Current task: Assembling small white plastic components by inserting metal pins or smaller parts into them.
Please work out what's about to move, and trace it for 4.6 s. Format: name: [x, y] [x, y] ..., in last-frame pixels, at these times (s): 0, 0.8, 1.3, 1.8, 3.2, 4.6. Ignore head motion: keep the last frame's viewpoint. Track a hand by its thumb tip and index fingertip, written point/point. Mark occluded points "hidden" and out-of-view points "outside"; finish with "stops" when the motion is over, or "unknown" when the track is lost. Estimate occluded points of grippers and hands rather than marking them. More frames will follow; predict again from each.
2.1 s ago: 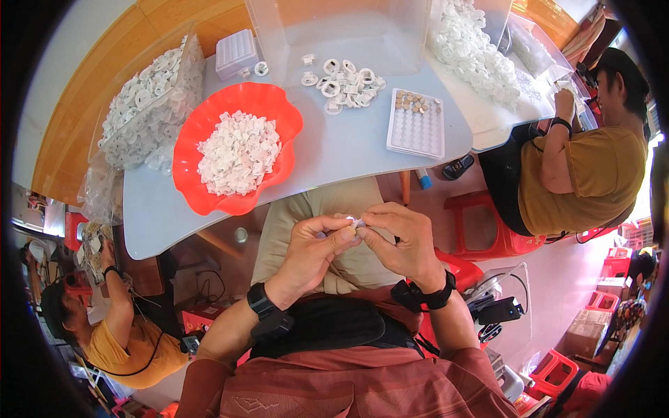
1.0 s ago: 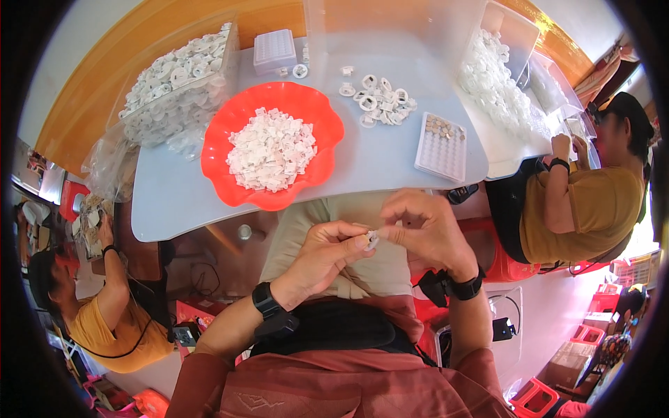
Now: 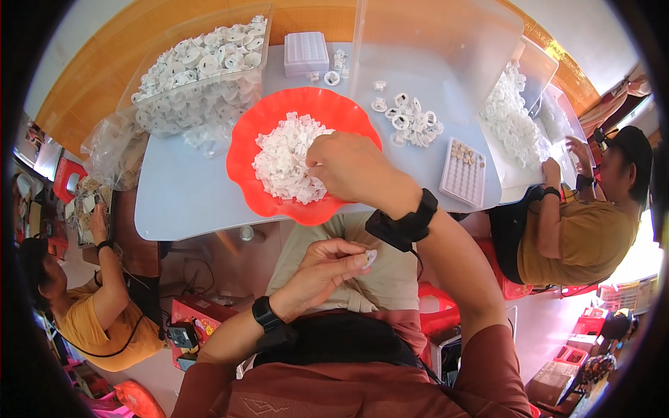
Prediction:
round white plastic housing: [369, 258] [377, 255] [375, 247] [374, 245] [378, 249] [387, 254]
small white plastic insert: hidden [385, 179] [399, 210] [392, 239] [384, 249] hidden
left hand: [358, 260]/[363, 252] [365, 256]/[371, 248] [360, 245]/[366, 240] [358, 241]/[366, 239] [363, 246]/[369, 243] [376, 256]/[384, 250]
right hand: [324, 169]/[321, 167] [386, 181]/[379, 169] [400, 219]/[394, 202] [397, 243]/[392, 231] [390, 250]/[390, 243] [391, 254]/[392, 247]

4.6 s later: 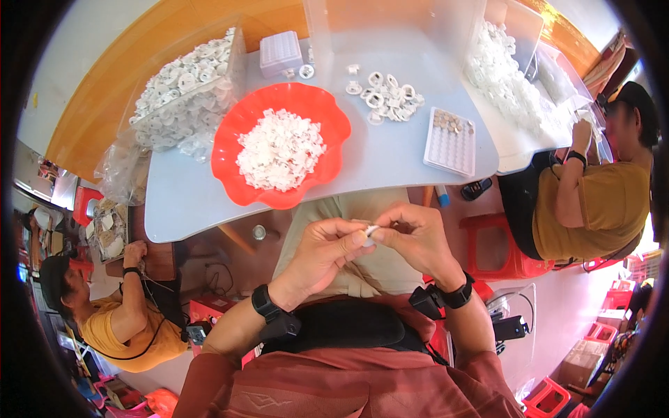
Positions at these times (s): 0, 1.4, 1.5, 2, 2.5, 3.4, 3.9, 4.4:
round white plastic housing: hidden hidden hidden hidden hidden [357, 207] [378, 228] [396, 220]
left hand: [356, 237]/[365, 230] [240, 166]/[237, 155] [248, 173]/[244, 162] [268, 199]/[260, 192] [306, 240]/[301, 234] [348, 226]/[357, 204] [359, 235]/[375, 217] [377, 219]/[397, 210]
right hand: [375, 234]/[376, 227] [381, 228]/[378, 217] [379, 217]/[375, 205] [383, 122]/[382, 109] [380, 109]/[378, 102] [361, 220]/[364, 206] [377, 248]/[388, 215] [390, 240]/[405, 204]

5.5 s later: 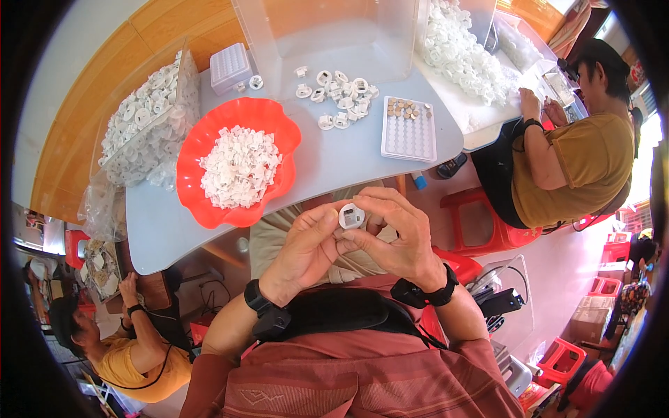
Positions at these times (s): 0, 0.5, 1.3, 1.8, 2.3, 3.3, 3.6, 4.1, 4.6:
round white plastic housing: [351, 216] [351, 219] [353, 217] [351, 216] [350, 208] [352, 217] [355, 216] [357, 218] [367, 225]
left hand: [332, 211]/[356, 202] [335, 219]/[349, 205] [339, 219]/[348, 206] [337, 218]/[346, 204] [334, 210]/[342, 199] [337, 220]/[344, 207] [340, 220]/[347, 205] [347, 225]/[351, 208] [358, 235]/[362, 219]
right hand: [353, 236]/[358, 201] [358, 236]/[359, 203] [421, 124]/[418, 116] [421, 120]/[417, 119] [406, 166]/[404, 159] [370, 222]/[366, 211] [369, 226]/[371, 215] [368, 224]/[368, 217] [371, 228]/[377, 222]

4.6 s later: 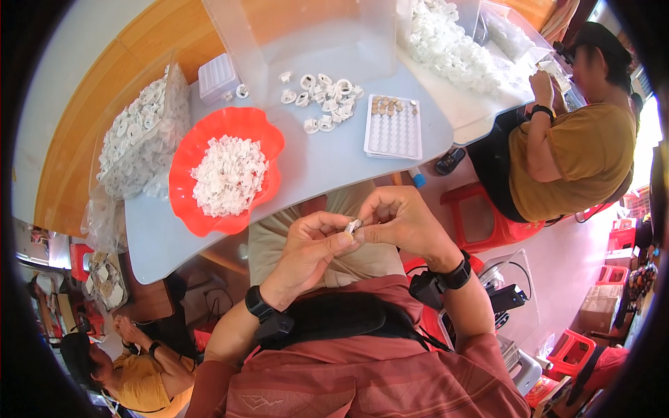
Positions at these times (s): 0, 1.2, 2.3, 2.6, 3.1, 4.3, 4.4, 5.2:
small metal button cell: hidden hidden [365, 204] [349, 221] [347, 223] [353, 233] [354, 233] hidden
right hand: [357, 230]/[364, 224] [404, 112]/[403, 110] [370, 210]/[368, 200] [357, 229]/[354, 220] [359, 229]/[357, 223] [361, 236]/[361, 228] stops

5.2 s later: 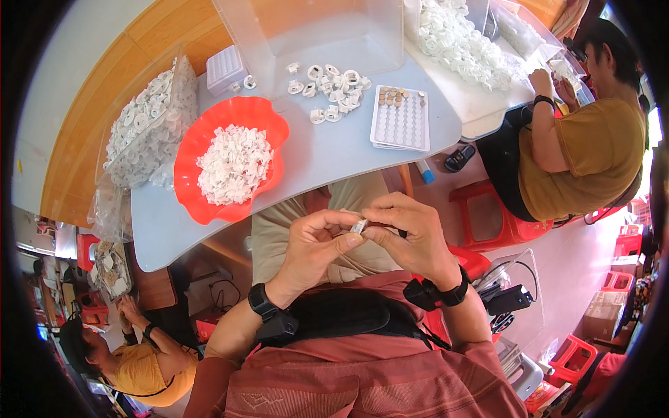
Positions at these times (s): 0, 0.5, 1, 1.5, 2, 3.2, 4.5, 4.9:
round white plastic housing: [359, 226] [360, 228] [358, 223] [341, 223] [324, 230] [312, 231] [312, 221] [314, 219]
small white plastic insert: hidden hidden hidden hidden hidden [283, 159] [321, 210] [318, 214]
left hand: [358, 239]/[358, 221] [358, 241]/[361, 223] [358, 237]/[358, 218] [335, 228]/[340, 214] [320, 238]/[324, 225] [305, 238]/[308, 224] [299, 224]/[304, 213] [301, 223]/[307, 211]
right hand: [367, 231]/[366, 214] [369, 232]/[370, 219] [370, 232]/[368, 219] [344, 210]/[342, 201] [263, 163]/[251, 156] [286, 163]/[283, 150] [328, 214]/[324, 204] [326, 218]/[321, 209]

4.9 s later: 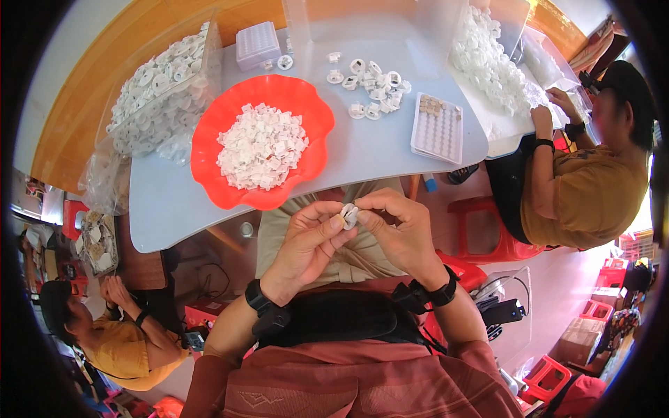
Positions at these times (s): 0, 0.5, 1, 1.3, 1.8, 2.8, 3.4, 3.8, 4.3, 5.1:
round white plastic housing: [348, 216] [351, 216] [362, 221] [365, 227] [349, 229] [339, 236] [113, 129] hidden hidden hidden
left hand: [333, 219]/[340, 208] [340, 221]/[345, 209] [352, 230]/[357, 214] [356, 233]/[363, 220] [341, 236]/[347, 222] [328, 241]/[333, 227] [125, 149]/[117, 135] [124, 66]/[120, 55] [169, 122]/[164, 107] [218, 172]/[206, 156]
right hand: [361, 218]/[357, 207] [363, 220]/[360, 209] [367, 219]/[369, 210] [372, 224]/[374, 214] [285, 173]/[277, 160] [285, 155]/[282, 148] [421, 224]/[419, 216] [448, 235]/[446, 228] [445, 233]/[444, 225] [453, 247]/[451, 237]

